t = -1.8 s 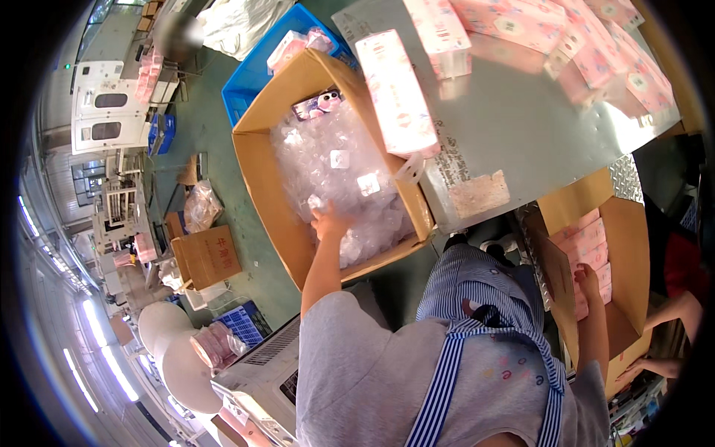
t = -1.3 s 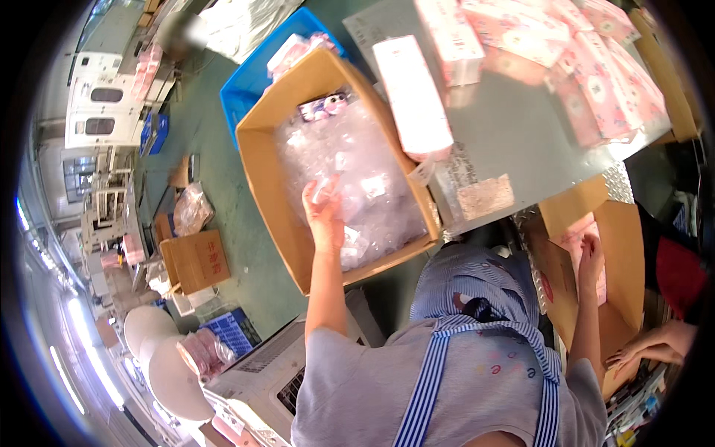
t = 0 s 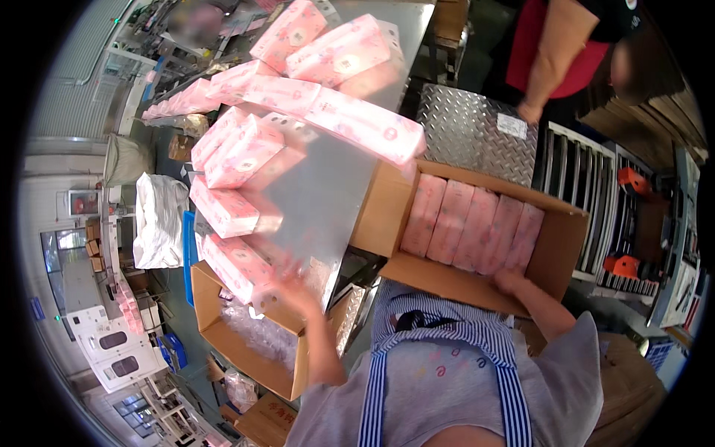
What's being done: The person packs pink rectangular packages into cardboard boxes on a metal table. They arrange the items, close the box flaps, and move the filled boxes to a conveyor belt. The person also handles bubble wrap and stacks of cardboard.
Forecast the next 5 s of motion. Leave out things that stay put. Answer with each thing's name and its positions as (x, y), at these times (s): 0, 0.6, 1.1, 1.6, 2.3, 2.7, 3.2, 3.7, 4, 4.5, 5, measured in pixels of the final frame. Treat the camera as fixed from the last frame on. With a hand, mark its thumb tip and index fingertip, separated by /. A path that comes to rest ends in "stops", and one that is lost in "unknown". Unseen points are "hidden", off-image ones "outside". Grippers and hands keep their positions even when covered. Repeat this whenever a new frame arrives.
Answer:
pink tissue pack: (366, 125) (375, 104) (335, 113) (497, 275) (445, 230) stops
pink tissue pack: (281, 95) (277, 98) (296, 138) (454, 253) (412, 220) stops
pink tissue pack: hidden hidden (222, 101) (222, 101) (276, 122) (284, 140) (292, 119) (308, 164) (360, 223) (503, 250) (505, 250)
pink tissue pack: (240, 80) (240, 80) (240, 80) (240, 80) (240, 80) (256, 75) (279, 99) (304, 140) (415, 226) (544, 264) (528, 258)
pink tissue pack: (244, 151) (244, 151) (244, 151) (244, 151) (244, 151) (241, 176) (278, 158) (273, 200) (297, 233) (474, 239) (476, 240)
left hand: (286, 278)/(279, 265) (319, 95)/(311, 87) (311, 152)/(301, 140) (439, 281)/(432, 228) (293, 118)/(279, 109) (252, 184)/(247, 153) (258, 132)/(260, 143) (260, 209)/(269, 195) (290, 212)/(308, 195) (470, 238)/(470, 227) (307, 137)/(296, 126)
right hand: (491, 266)/(490, 264) (408, 137)/(411, 86) (336, 115)/(348, 109) (494, 282)/(507, 259) (356, 92)/(338, 80) (294, 97)/(287, 65) (300, 81)/(318, 84) (377, 135)/(353, 139) (468, 211)/(441, 209) (542, 270)/(559, 258) (501, 244)/(508, 222)

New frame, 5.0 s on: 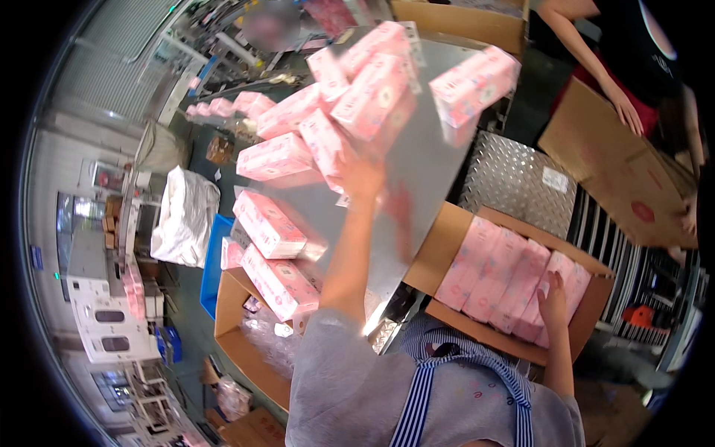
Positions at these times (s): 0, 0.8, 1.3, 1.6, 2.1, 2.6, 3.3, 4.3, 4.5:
first cardboard box: (512, 282) (512, 282) (512, 282) (512, 282) (512, 282) (512, 282) (506, 292) (596, 276) (599, 280)
pink tissue pack: (330, 148) (365, 174) (330, 175) (331, 191) (284, 238) (300, 227) (286, 235) stops
pink tissue pack: (274, 156) (285, 168) (319, 205) (317, 216) (281, 231) (274, 227) (265, 222) stops
pink tissue pack: (268, 223) (268, 223) (268, 223) (284, 207) (274, 199) (252, 211) stops
pink tissue pack: (279, 283) (279, 283) (262, 258) (263, 217) (240, 204) stops
pink tissue pack: (290, 112) (290, 112) (290, 112) (290, 112) (290, 112) (365, 195) (315, 255) stops
left hand: (384, 165)/(374, 152) (314, 169)/(309, 166) (266, 257)/(240, 251) (268, 224)/(249, 203) (256, 213)/(247, 195) (296, 253)/(277, 230) (384, 253)/(383, 242) (555, 296)/(557, 266) (548, 287)/(533, 258)
right hand: (541, 291)/(551, 271) (381, 201)/(370, 163) (341, 206)/(341, 161) (338, 212)/(358, 182) (308, 187)/(307, 172) (418, 209)/(396, 174) (591, 324)/(609, 317) (610, 320)/(616, 310) (641, 259)/(647, 251)

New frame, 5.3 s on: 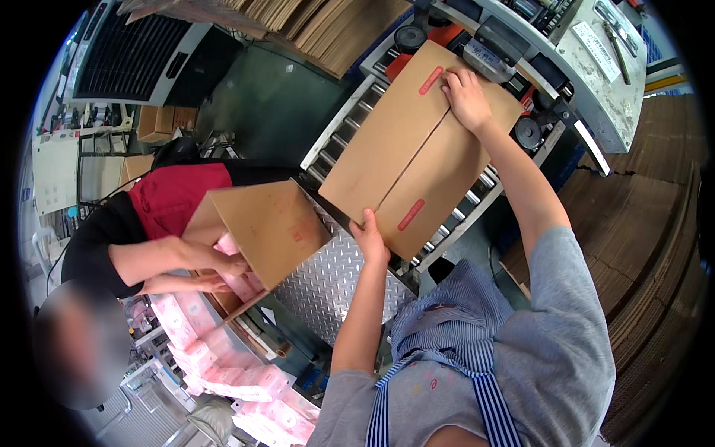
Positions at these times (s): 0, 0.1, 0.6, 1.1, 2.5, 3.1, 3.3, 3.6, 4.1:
first cardboard box: (419, 151) (428, 141) (453, 106) (466, 112) hidden hidden hidden hidden hidden
second cardboard box: hidden hidden hidden hidden outside (335, 388) (323, 386) (349, 354) (337, 361)
left hand: (366, 210)/(359, 209) (376, 196)/(367, 198) (401, 195)/(402, 187) (359, 345)/(361, 347) (378, 391)/(352, 386) (316, 399)/(298, 400) (329, 409)/(320, 409) (361, 416)/(352, 412) (329, 389)/(326, 372)
right hand: (442, 91)/(444, 79) (446, 104)/(449, 91) (454, 177)/(458, 152) (511, 252)/(516, 238) unknown

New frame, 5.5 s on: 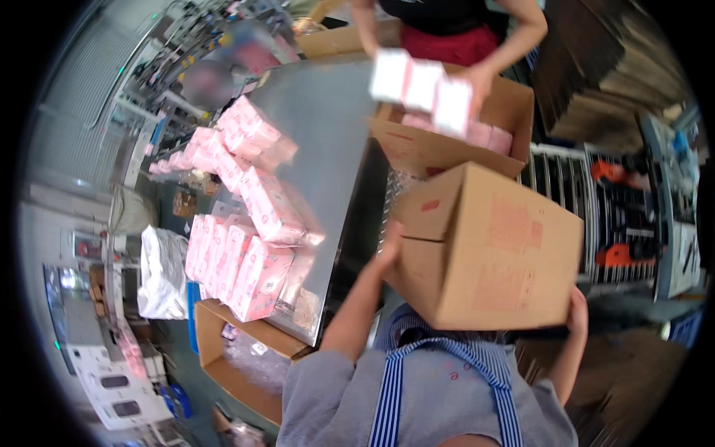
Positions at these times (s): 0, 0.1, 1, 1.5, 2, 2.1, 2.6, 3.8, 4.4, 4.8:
second cardboard box: (486, 248) (515, 262) (482, 265) (426, 242) stops
pink tissue pack: (235, 264) (235, 264) (235, 264) (235, 264) (235, 264) (235, 264) (235, 264) (235, 264) (240, 248) (255, 263)
pink tissue pack: (219, 257) (219, 257) (219, 257) (219, 257) (219, 257) (219, 257) (219, 257) (219, 257) (220, 255) (239, 264)
pink tissue pack: (260, 277) (260, 277) (260, 277) (260, 277) (256, 271) (260, 269) (291, 234) (375, 234) stops
pink tissue pack: hidden hidden (247, 180) (247, 180) (237, 182) (245, 182) (307, 207) (408, 243) (402, 237) (402, 237)
pink tissue pack: hidden hidden hidden (203, 177) (203, 177) (203, 177) (203, 177) (241, 177) (251, 198) (265, 248)
left hand: (393, 224)/(399, 225) (418, 230)/(434, 236) (385, 244)/(371, 234) (310, 236)/(295, 218) (267, 289)/(244, 261) (268, 291)/(245, 265) (286, 254)/(276, 243) (303, 197)/(297, 185) (242, 247)/(227, 234) (237, 258)/(232, 261)
right hand: (570, 290)/(560, 286) (594, 285)/(581, 277) (568, 267)/(574, 261) (470, 226)/(473, 200) (265, 188)/(249, 164) (273, 189)/(259, 162) (318, 216)/(327, 194) (414, 257)/(414, 245) (306, 202)/(287, 190) (291, 243)/(295, 227)

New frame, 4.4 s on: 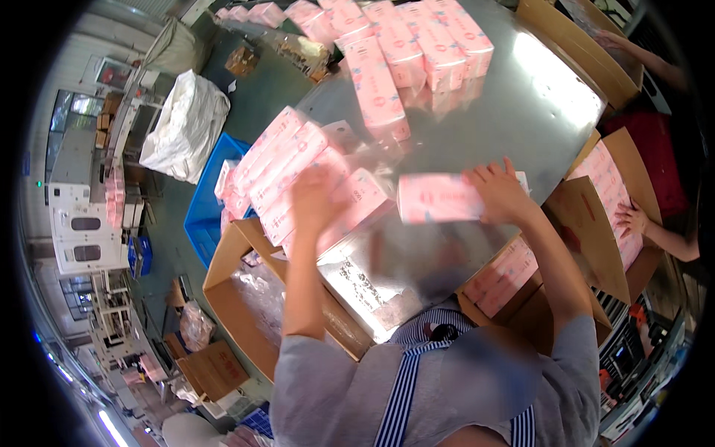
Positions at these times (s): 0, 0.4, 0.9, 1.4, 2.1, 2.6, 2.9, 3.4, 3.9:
clear plastic pieces: hidden hidden hidden hidden hidden hidden hidden (287, 292) (513, 297)
pink tissue pack: (349, 207) (356, 230) (449, 227) (553, 319) (533, 311) (536, 306) stops
pink tissue pack: (307, 196) (323, 213) (384, 222) (513, 287) (525, 293) stops
pink tissue pack: (458, 197) (397, 236) (525, 244) (599, 356) (556, 327) (549, 317) stops
left hand: (349, 203)/(332, 173) (334, 215)/(315, 204) (396, 276)/(391, 247) (493, 321)/(503, 296) (408, 290)/(407, 279) (333, 323)/(323, 315) (358, 320)/(353, 312) (300, 301)/(299, 301) (506, 290)/(509, 294)
right hand: (481, 212)/(463, 178) (429, 243)/(439, 221) (500, 287)/(526, 223) (555, 368)/(578, 340) (541, 301)/(545, 290) (528, 306)/(529, 302) (524, 311)/(523, 307) (504, 284)/(502, 277) (524, 295)/(523, 295)

